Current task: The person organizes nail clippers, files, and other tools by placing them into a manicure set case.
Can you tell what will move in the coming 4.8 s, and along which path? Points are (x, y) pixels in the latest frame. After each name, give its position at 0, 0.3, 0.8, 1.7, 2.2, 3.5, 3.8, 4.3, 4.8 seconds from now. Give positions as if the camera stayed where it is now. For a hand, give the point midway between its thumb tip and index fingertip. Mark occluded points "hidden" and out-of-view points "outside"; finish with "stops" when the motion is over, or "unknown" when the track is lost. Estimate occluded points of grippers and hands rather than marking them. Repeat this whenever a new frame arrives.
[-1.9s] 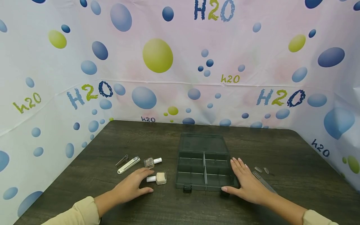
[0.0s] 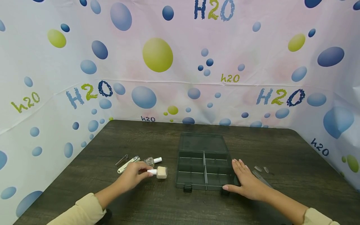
beige nail polish bottle with white cap: (159, 172) (164, 169) (176, 167) (192, 172) (196, 175) stops
left hand: (153, 174) (157, 170) (169, 168) (187, 172) (191, 175) (187, 168) (177, 163) (161, 160) (151, 160)

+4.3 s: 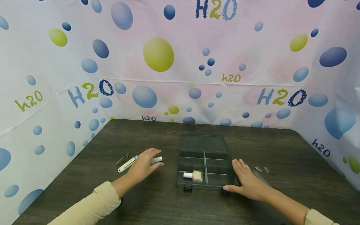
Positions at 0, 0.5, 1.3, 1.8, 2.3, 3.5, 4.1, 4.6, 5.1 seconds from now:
clear nail polish bottle with white cap: (154, 161) (154, 161) (152, 161) (152, 161) (152, 161) (159, 164) (179, 168) (185, 175) (189, 177)
left hand: (162, 159) (152, 159) (149, 163) (148, 163) (149, 163) (155, 165) (175, 169) (183, 175) (186, 176)

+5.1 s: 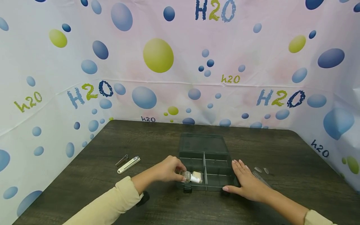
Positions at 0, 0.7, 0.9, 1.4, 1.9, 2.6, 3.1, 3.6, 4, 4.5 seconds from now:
left hand: (186, 177) (180, 180) (181, 181) (186, 170) (169, 159) (142, 161) (131, 167) (127, 169) (123, 171) (122, 173)

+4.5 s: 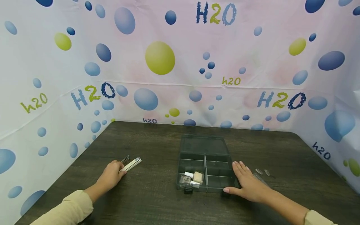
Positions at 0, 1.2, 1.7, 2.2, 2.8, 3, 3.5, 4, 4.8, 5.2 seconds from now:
large cream nail clipper: (131, 165) (142, 160) (150, 156) (161, 154) (177, 153) (183, 154) (193, 158) (194, 160) (193, 162) (192, 162)
left hand: (124, 173) (134, 162) (143, 158) (155, 156) (170, 155) (176, 155) (188, 157) (189, 160) (188, 160) (185, 148)

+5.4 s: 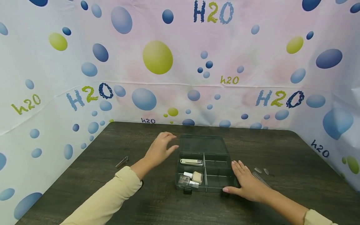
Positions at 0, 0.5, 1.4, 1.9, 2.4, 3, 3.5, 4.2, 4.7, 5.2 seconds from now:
small metal nail clipper: (122, 162) hidden hidden (123, 160) (124, 162) (126, 159) (129, 154) (148, 160) (162, 163) (177, 161)
left hand: (177, 143) (152, 141) (123, 157) (120, 165) (119, 166) (120, 163) (124, 158) (143, 163) (157, 167) (172, 164)

